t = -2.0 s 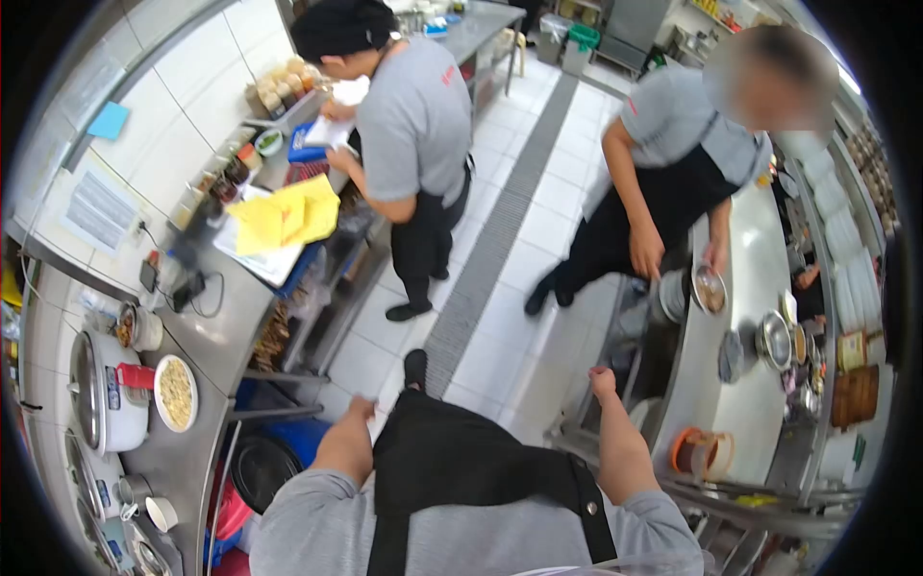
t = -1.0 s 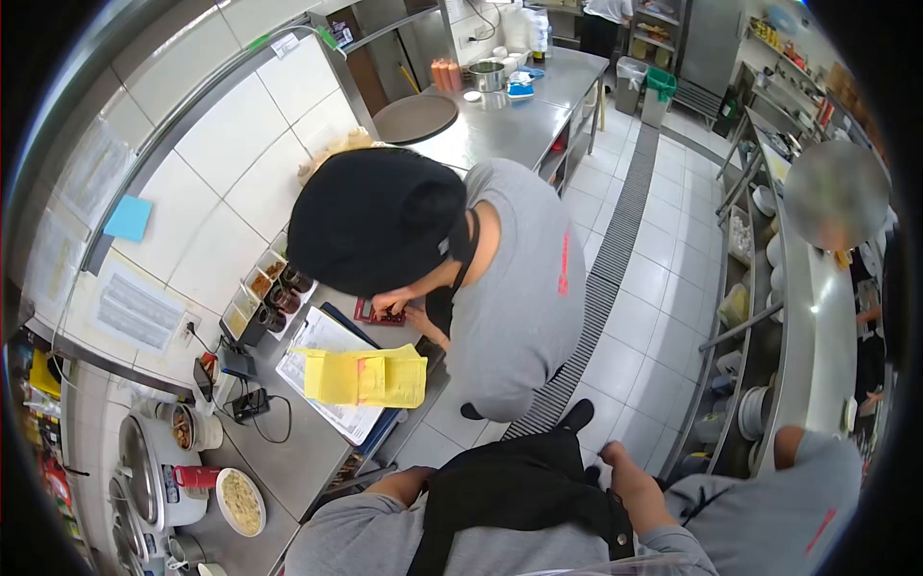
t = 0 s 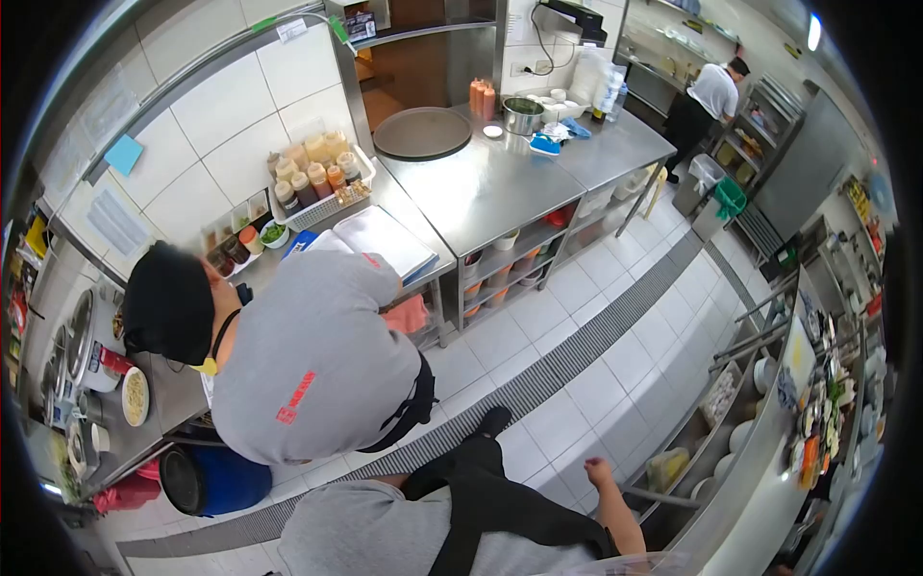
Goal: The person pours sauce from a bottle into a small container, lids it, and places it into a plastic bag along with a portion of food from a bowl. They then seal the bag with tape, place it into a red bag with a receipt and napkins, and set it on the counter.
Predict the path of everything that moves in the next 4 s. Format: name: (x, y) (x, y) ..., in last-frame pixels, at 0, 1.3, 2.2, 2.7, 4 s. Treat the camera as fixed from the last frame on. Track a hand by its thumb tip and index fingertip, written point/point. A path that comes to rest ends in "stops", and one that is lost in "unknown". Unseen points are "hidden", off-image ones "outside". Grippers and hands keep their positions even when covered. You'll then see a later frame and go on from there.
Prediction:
white ramekin: hidden hidden hidden (559, 101) (478, 168)
left hand: (414, 483)/(411, 484) (578, 200)/(570, 206) (543, 176)/(538, 178) (518, 176)/(512, 176) (318, 157)/(306, 155)
right hand: (583, 466)/(586, 462) (643, 181)/(648, 179) (552, 109)/(549, 106) (552, 100)/(554, 97) (503, 173)/(495, 159)

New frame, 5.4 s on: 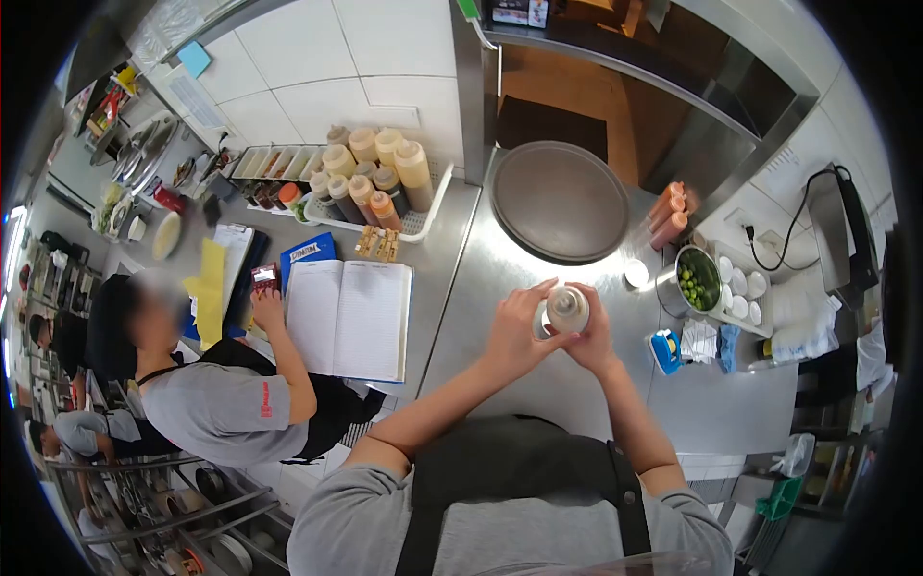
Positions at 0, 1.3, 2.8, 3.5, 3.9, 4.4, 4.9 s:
white ramekin: (557, 321) (557, 321) (557, 321) (557, 321) (560, 310) (464, 220) (458, 225)
dark sauce squeeze bottle: (564, 311) (619, 301) (448, 221) (412, 201) stops
left hand: (571, 337)/(557, 285) (508, 360)/(505, 347) (466, 226)/(441, 211) (540, 273)/(537, 243) (554, 324)/(564, 282) (470, 233)/(458, 197) (513, 320)/(505, 282)
right hand: (546, 330)/(568, 285) (595, 317)/(592, 312) (551, 326)/(575, 278) (585, 372)/(610, 348) (582, 391)/(611, 375) (586, 394)/(614, 381) (690, 379)/(712, 385)

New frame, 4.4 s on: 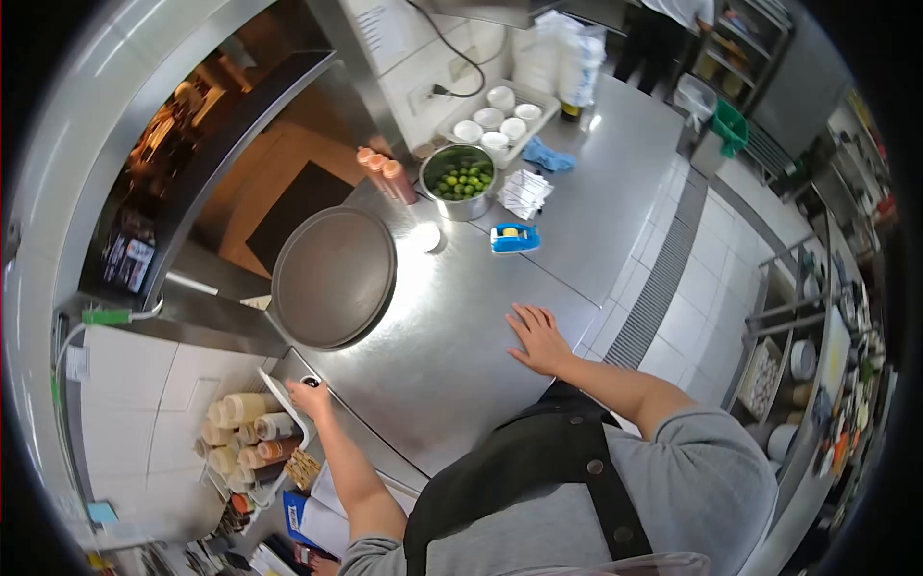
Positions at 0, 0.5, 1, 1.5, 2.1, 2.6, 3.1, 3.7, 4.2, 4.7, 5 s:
small clear plastic bag: hidden hidden hidden (569, 30) outside (539, 225) (546, 229) (537, 247) (541, 271) (545, 352) (597, 491)
printed receipt: hidden hidden (541, 28) (541, 28) (541, 28) (541, 28) (548, 35) (556, 40) (546, 28) (546, 28) hidden
left hand: (323, 384)/(287, 380) (411, 388)/(371, 384) (548, 323)/(524, 302) unknown
right hand: (511, 350)/(511, 316) (550, 227)/(570, 203) (551, 153)/(554, 147) (590, 31)/(593, 28) outside (574, 106)/(562, 85) (562, 53)/(553, 49) (574, 60)/(568, 55) (591, 209)/(551, 174) (568, 320)/(567, 313) (589, 514)/(582, 507)

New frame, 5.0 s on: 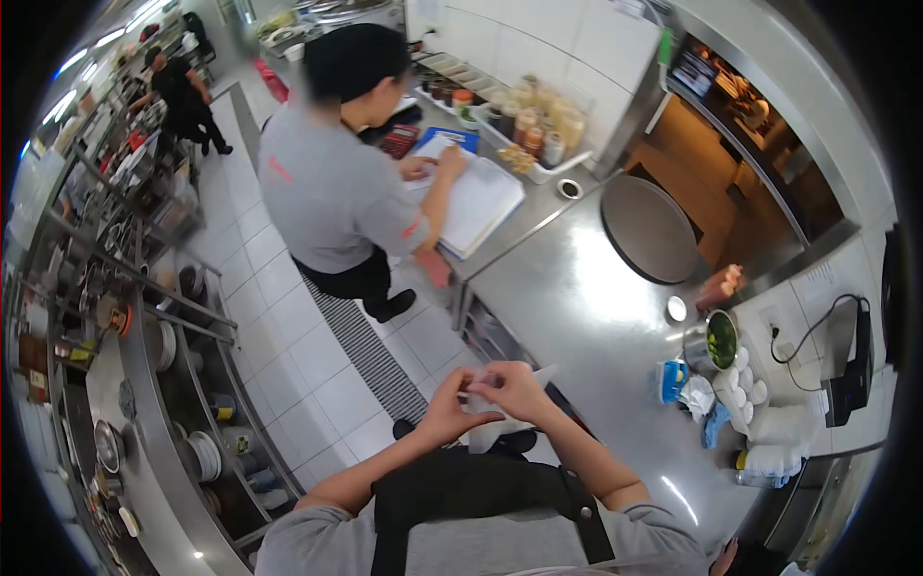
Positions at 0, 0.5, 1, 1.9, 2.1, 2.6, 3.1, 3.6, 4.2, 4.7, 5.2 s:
small clear plastic bag: (498, 400) (277, 403) (225, 311) (206, 191) (224, 179) (244, 128) (262, 123) (274, 93) (288, 52) (292, 55) (284, 72)
small clear lidded sauce container: hidden hidden hidden hidden hidden hidden hidden hidden (339, 16) (306, 40) (298, 66)
left hand: (496, 411)/(480, 380) (264, 389)/(259, 382) (216, 306)/(212, 294) (197, 190)/(201, 182) (215, 169)/(217, 168) (244, 119)/(245, 120) (266, 114)/(267, 116) (280, 86)/(282, 86) (298, 48)/(308, 40) (304, 48)/(313, 42) (290, 71)/(301, 65)
right hand: (476, 387)/(481, 383) (277, 392)/(293, 381) (242, 318)/(245, 317) (216, 199)/(216, 195) (235, 184)/(237, 185) (370, 39)/(379, 36) (381, 47)/(392, 43) (388, 44)/(397, 39) (336, 18)/(342, 11) (300, 43)/(305, 33) (282, 93)/(293, 82)

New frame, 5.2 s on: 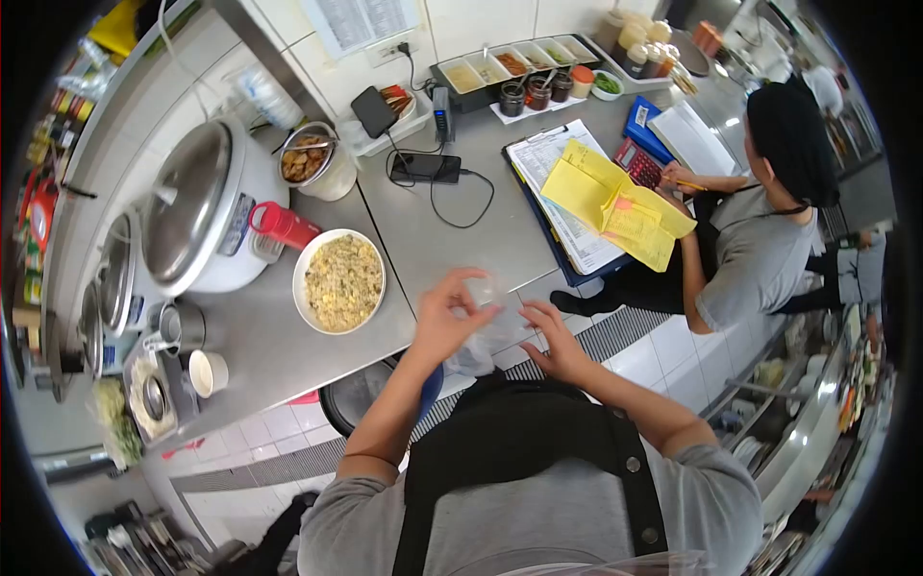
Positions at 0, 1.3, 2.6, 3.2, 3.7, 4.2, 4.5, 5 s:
tan sauce squeeze bottle: hidden hidden (699, 42) (668, 32) (759, 24) (783, 67) stops
small clear plastic bag: (483, 338) (852, 263) (748, 156) (751, 146) (744, 148) (775, 97) stops
small clear lidded sauce container: (480, 292) (855, 230) (737, 133) (736, 132) (726, 132) (770, 82) stops
left hand: (494, 316)/(482, 282) (856, 240)/(854, 224) (743, 135)/(733, 133) (742, 131)/(730, 130) (732, 131)/(723, 132) (772, 86)/(768, 76) stops
right hand: (525, 346)/(522, 311) (744, 389)/(747, 385) (774, 133)/(771, 125) (667, 39)/(657, 24) (756, 23)/(751, 10) (776, 68)/(771, 60) stops

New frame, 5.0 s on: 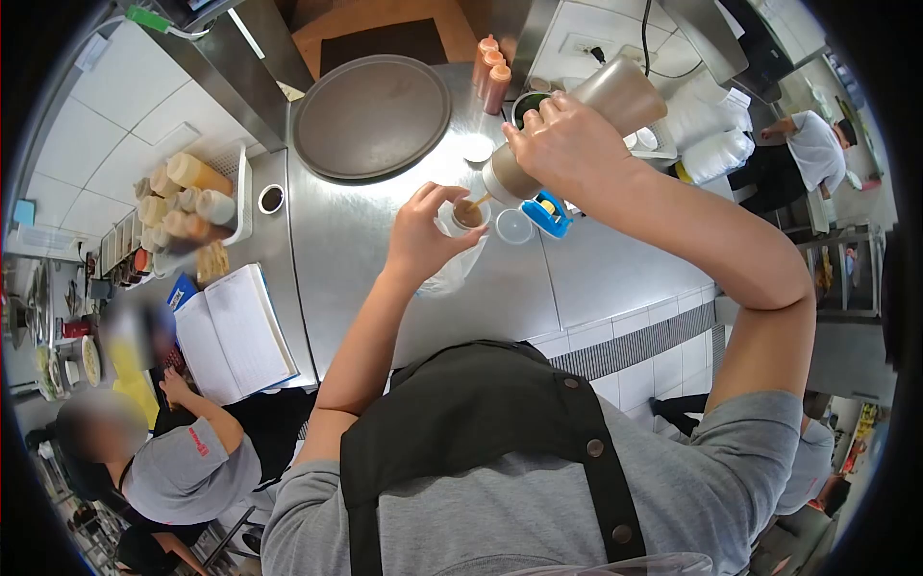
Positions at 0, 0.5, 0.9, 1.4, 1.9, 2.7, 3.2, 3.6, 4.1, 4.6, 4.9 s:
tan sauce squeeze bottle: (574, 132) (517, 156) (300, 103) (204, 168) stops
small clear plastic bag: (450, 271) (419, 268) (365, 300) (368, 323) (401, 297) (446, 287) (447, 275) (456, 281) (467, 243) (458, 223) (465, 238)
small clear lidded sauce container: (464, 216) (426, 208) (358, 251) (355, 280) (412, 249) (469, 239) (458, 230) (482, 239) (489, 198) (471, 269) (476, 218)
left hand: (478, 227)/(467, 194) (439, 222)/(425, 189) (368, 259)/(355, 241) (367, 286)/(349, 267) (420, 260)/(403, 239) (467, 255)/(463, 234) (468, 241)/(461, 232) (452, 231)/(453, 235) (423, 188)/(444, 194) (420, 198)/(422, 207) (451, 218)/(446, 220)
right hand: (547, 149)/(518, 126) (523, 165)/(484, 145) (307, 144)/(301, 89) (203, 186)/(209, 150) (439, 246)/(432, 230) (474, 253)/(473, 229) (472, 250)/(472, 236) (481, 251)/(486, 233) (495, 203)/(488, 192) (472, 283)/(474, 251) (484, 224)/(475, 214)

